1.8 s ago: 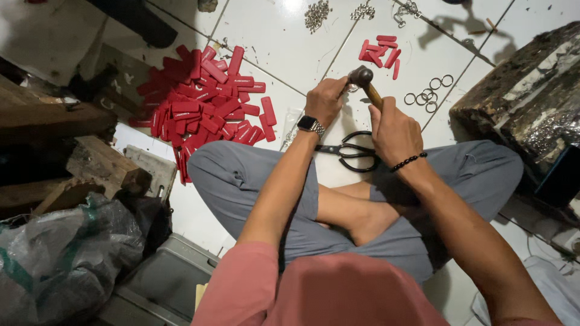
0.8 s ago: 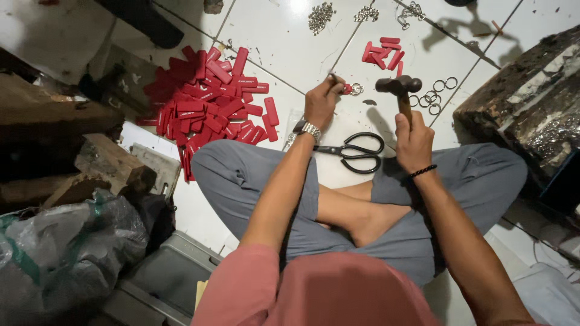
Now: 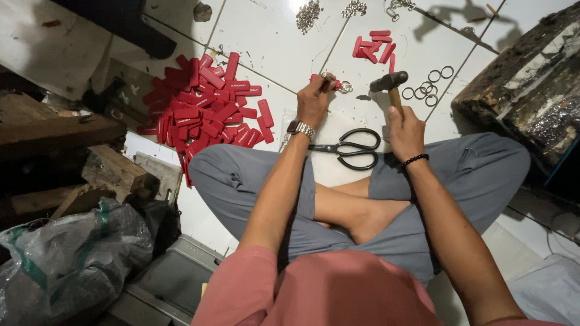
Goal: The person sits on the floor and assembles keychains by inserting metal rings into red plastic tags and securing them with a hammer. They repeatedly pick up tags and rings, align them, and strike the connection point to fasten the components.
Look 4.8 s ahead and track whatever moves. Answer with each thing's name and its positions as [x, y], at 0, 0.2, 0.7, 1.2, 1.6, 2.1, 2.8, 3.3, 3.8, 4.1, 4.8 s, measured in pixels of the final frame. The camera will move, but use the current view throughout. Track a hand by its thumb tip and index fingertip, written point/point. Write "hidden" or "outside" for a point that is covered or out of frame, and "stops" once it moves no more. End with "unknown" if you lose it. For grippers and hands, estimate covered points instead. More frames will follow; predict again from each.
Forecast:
claw hammer with wooden handle: [394, 94] [392, 96] [358, 92] [367, 93] [385, 95] [382, 114] [401, 133] stops
dark metal punch: [326, 81] [329, 82] [336, 82] [338, 83] [311, 72] [353, 138] hidden hidden hidden hidden hidden
red keychain tag with metal ring: [330, 83] [330, 83] [330, 83] [330, 83] [330, 83] [330, 83] [357, 140] [358, 154] [355, 147] stops
left hand: [335, 82]/[334, 79] [334, 84]/[335, 81] [341, 88]/[338, 81] [336, 88]/[338, 77] [325, 75]/[329, 75] [340, 118]/[339, 114] [348, 129]/[357, 122] [349, 136]/[355, 137] [350, 136]/[352, 138] [346, 134]/[351, 140] [348, 134]/[357, 138]
right hand: [394, 107]/[395, 119] [392, 109]/[393, 122] [362, 109]/[370, 105] [369, 111]/[377, 109] [385, 107]/[398, 110] [391, 125]/[398, 115] [373, 116]/[363, 114] [359, 124]/[356, 125] stops

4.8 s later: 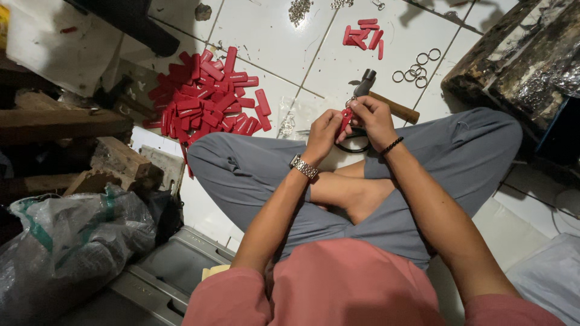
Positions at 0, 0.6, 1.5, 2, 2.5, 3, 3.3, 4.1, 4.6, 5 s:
red keychain tag with metal ring: [345, 119] [344, 116] [345, 115] [345, 117] [342, 123] [344, 120] [347, 117] [340, 110] [331, 105] [326, 115]
left hand: [340, 115]/[349, 119] [343, 117]/[346, 119] [339, 113]/[345, 111] [343, 114]/[347, 116] [337, 113]/[349, 113] [340, 120]/[347, 109] [342, 119]/[348, 114] [338, 113]/[344, 107] [329, 107]/[330, 96] [317, 100]/[328, 103]
right hand: [352, 102]/[349, 108] [349, 105]/[349, 108] [354, 102]/[351, 100] [353, 104]/[351, 96] [355, 103]/[349, 98] [357, 100]/[353, 90] [355, 105]/[353, 97] [363, 97]/[358, 91] [334, 119]/[333, 119] [334, 126]/[333, 126]

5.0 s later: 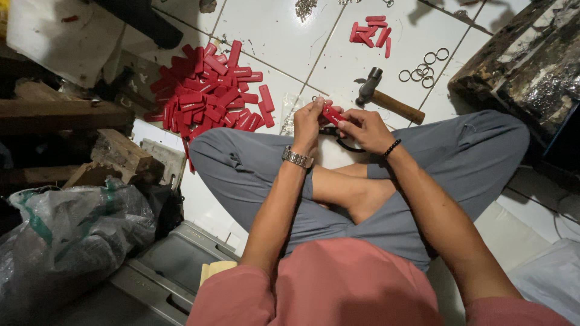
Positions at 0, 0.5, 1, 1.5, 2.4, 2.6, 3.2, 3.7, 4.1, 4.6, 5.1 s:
red keychain tag with metal ring: [330, 113] [332, 113] [331, 113] [331, 114] [334, 107] [336, 106] [342, 41] outside hidden hidden hidden
left hand: [322, 97]/[333, 101] [316, 95]/[329, 96] [308, 90]/[326, 92] [318, 96]/[325, 92] [339, 103]/[339, 91] [337, 100]/[341, 94] [322, 92]/[321, 81] [318, 90]/[320, 83] [317, 90]/[324, 101] [324, 96]/[326, 97] [323, 98]/[324, 106]
right hand: [338, 124]/[337, 124] [339, 122]/[337, 125] [343, 125]/[332, 118] [342, 126]/[334, 122] [336, 122]/[333, 121] [338, 121]/[334, 120] [349, 52]/[346, 47] outside [355, 99]/[354, 96] [358, 102]/[360, 104] [359, 102]/[361, 107]

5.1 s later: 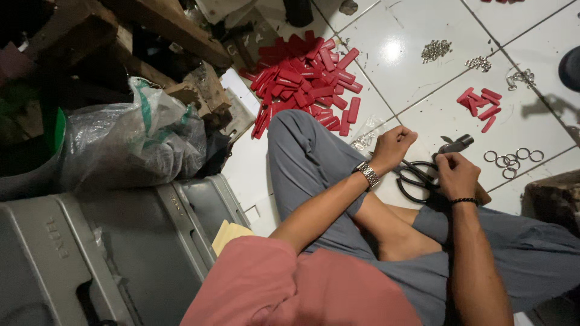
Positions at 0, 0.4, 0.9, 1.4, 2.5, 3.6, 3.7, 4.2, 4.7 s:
red plastic tag: hidden hidden hidden hidden hidden hidden [336, 41] [376, 77] [440, 147]
left hand: [415, 135]/[411, 142] [406, 127]/[407, 130] [317, 93]/[314, 87] [324, 96]/[321, 84] [379, 93]/[378, 93] [326, 58]/[322, 54] [330, 56]/[331, 55] [373, 88]/[378, 79] [421, 152]/[427, 151]
right hand: [440, 156]/[438, 161] [442, 155]/[441, 158] [442, 154]/[439, 158] [442, 154]/[439, 156] [432, 151]/[432, 151] [438, 151]/[434, 152] [439, 151]/[435, 152] [436, 150]/[437, 146] [436, 150]/[431, 148]

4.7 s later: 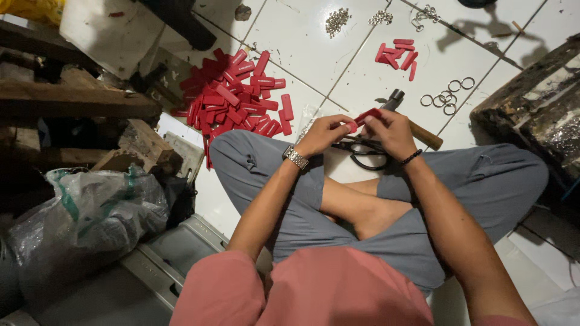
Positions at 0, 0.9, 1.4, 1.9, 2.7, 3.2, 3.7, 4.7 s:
red plastic tag: [367, 117] [374, 112] [364, 117] [347, 96] [340, 95] [352, 106] [350, 104] [345, 99]
red plastic tag: [351, 127] [286, 89] hidden hidden hidden hidden hidden hidden
narrow red strip: hidden hidden hidden hidden [381, 84] [369, 112] [365, 107] [366, 102]
left hand: [351, 128]/[358, 125] [286, 98]/[284, 84] [300, 95]/[303, 87] [347, 96]/[353, 95] [355, 94]/[356, 93] [364, 111]/[365, 110] [362, 104]/[364, 108] [355, 100]/[359, 100]
right hand: [366, 121]/[360, 121] [378, 110]/[374, 115] [367, 116]/[369, 124] [383, 92]/[385, 93] [382, 89]/[383, 89] [373, 113]/[374, 113] [368, 105]/[371, 103] [375, 103]/[370, 103]

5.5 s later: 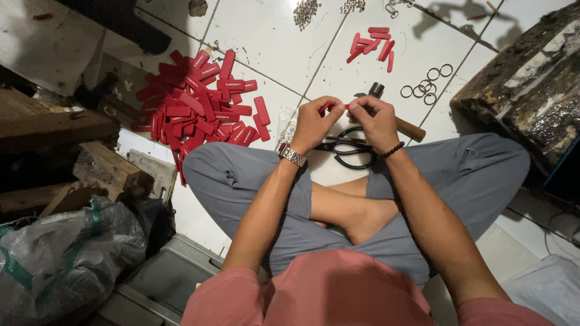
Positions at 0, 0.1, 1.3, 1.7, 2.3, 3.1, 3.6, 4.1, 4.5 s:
red plastic tag: [326, 107] [326, 108] [325, 111] [323, 109] [325, 105] [336, 117] stops
right hand: [351, 105]/[349, 109] [352, 105]/[350, 110] [345, 106]/[343, 108] [350, 102]/[347, 104] [359, 95]/[358, 99] [351, 102]/[353, 103] [351, 100]/[354, 103] [345, 108]/[346, 100] [345, 108]/[346, 102]

